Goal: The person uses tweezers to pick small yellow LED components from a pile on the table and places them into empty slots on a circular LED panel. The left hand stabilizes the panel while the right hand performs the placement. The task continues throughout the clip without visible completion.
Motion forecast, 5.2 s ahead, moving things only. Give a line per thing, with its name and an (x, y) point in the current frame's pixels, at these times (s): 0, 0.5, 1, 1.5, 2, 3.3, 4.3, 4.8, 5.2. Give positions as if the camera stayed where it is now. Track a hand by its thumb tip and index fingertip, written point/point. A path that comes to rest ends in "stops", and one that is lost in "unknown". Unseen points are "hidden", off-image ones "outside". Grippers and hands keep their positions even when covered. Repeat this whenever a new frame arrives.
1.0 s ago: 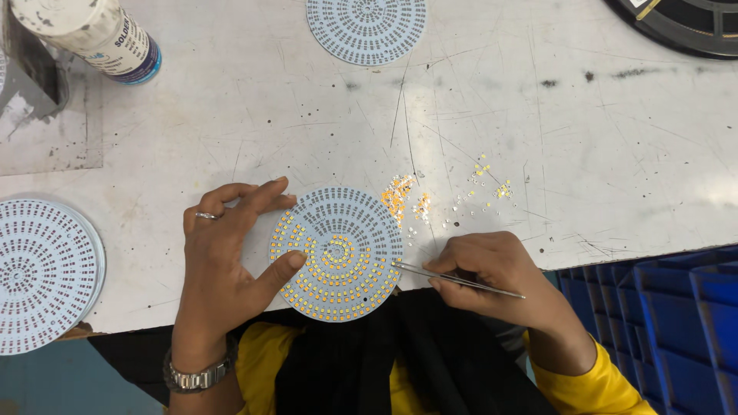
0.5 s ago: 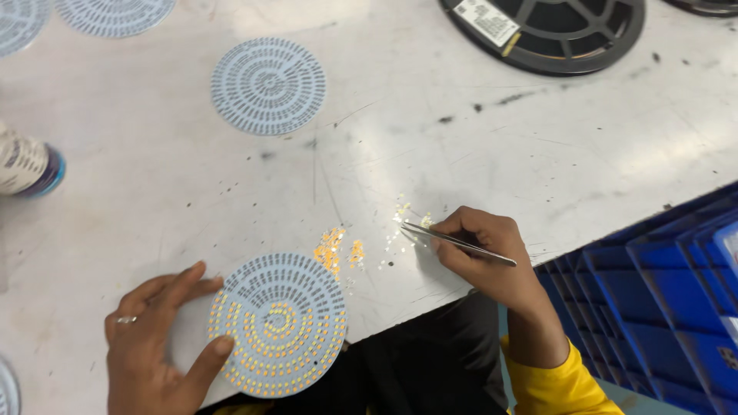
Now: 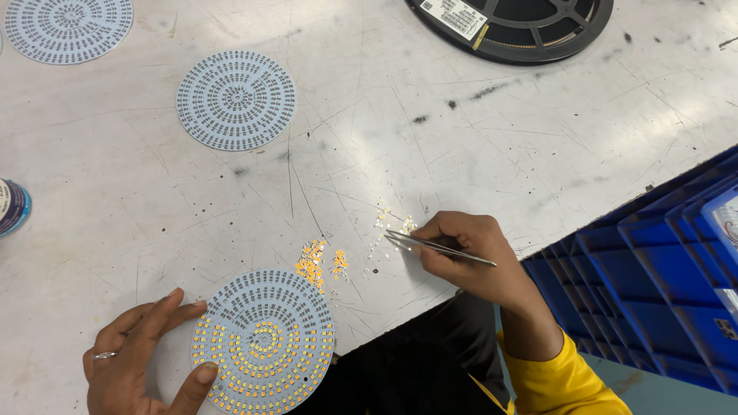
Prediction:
metal tweezers: (442, 248) (442, 244) (437, 248) (411, 295) (406, 303) (444, 224) (451, 217) (448, 247) (404, 289)
round panel partly filled with yellow LEDs: (264, 341) (265, 341) (266, 340) (275, 327) (277, 329) (272, 337) (273, 337) (284, 327) (286, 320)
left hand: (218, 357)/(176, 295) (220, 351)/(179, 296) (225, 351)/(182, 292) (249, 339)/(199, 274) (250, 342)/(200, 275) (227, 348)/(181, 288) (233, 347)/(186, 287) (258, 338)/(210, 273) (271, 323)/(224, 260)
right hand: (419, 252)/(419, 245) (418, 245)/(421, 237) (418, 251)/(417, 243) (390, 306)/(391, 299) (389, 316)/(386, 306) (423, 227)/(423, 219) (430, 214)/(428, 208) (423, 249)/(417, 240) (387, 300)/(385, 293)

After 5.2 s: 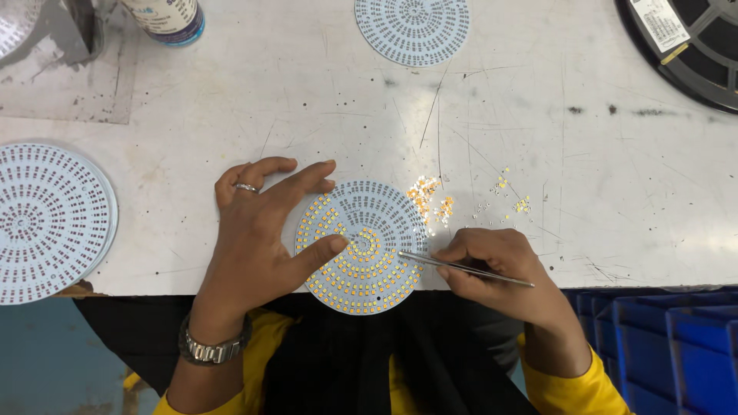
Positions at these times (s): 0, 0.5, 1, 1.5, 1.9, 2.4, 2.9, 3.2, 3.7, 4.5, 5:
metal tweezers: (467, 270) (469, 288) (522, 259) (559, 253) (540, 273) (539, 271) (458, 269) (460, 268) (549, 286) (504, 274) (498, 299)
round panel partly filled with yellow LEDs: (362, 246) (364, 246) (359, 251) (336, 260) (335, 262) (351, 259) (363, 248) (366, 247) (368, 245) (321, 226) (334, 246)
left hand: (350, 241)/(328, 166) (354, 242)/(331, 166) (340, 251)/(320, 168) (307, 260)/(289, 180) (304, 261)/(285, 184) (324, 263)/(308, 180) (352, 250)/(334, 166) (356, 252)/(336, 169) (349, 227)/(323, 151) (285, 196)/(266, 133) (304, 213)/(278, 147)
right hand: (446, 273)/(446, 265) (444, 286)/(449, 278) (495, 250)/(494, 243) (539, 241)/(537, 235) (515, 263)/(519, 256) (515, 261)/(514, 252) (437, 275)/(433, 263) (438, 276)/(436, 262) (545, 283)/(527, 278) (499, 273)/(485, 262) (473, 292)/(480, 276)

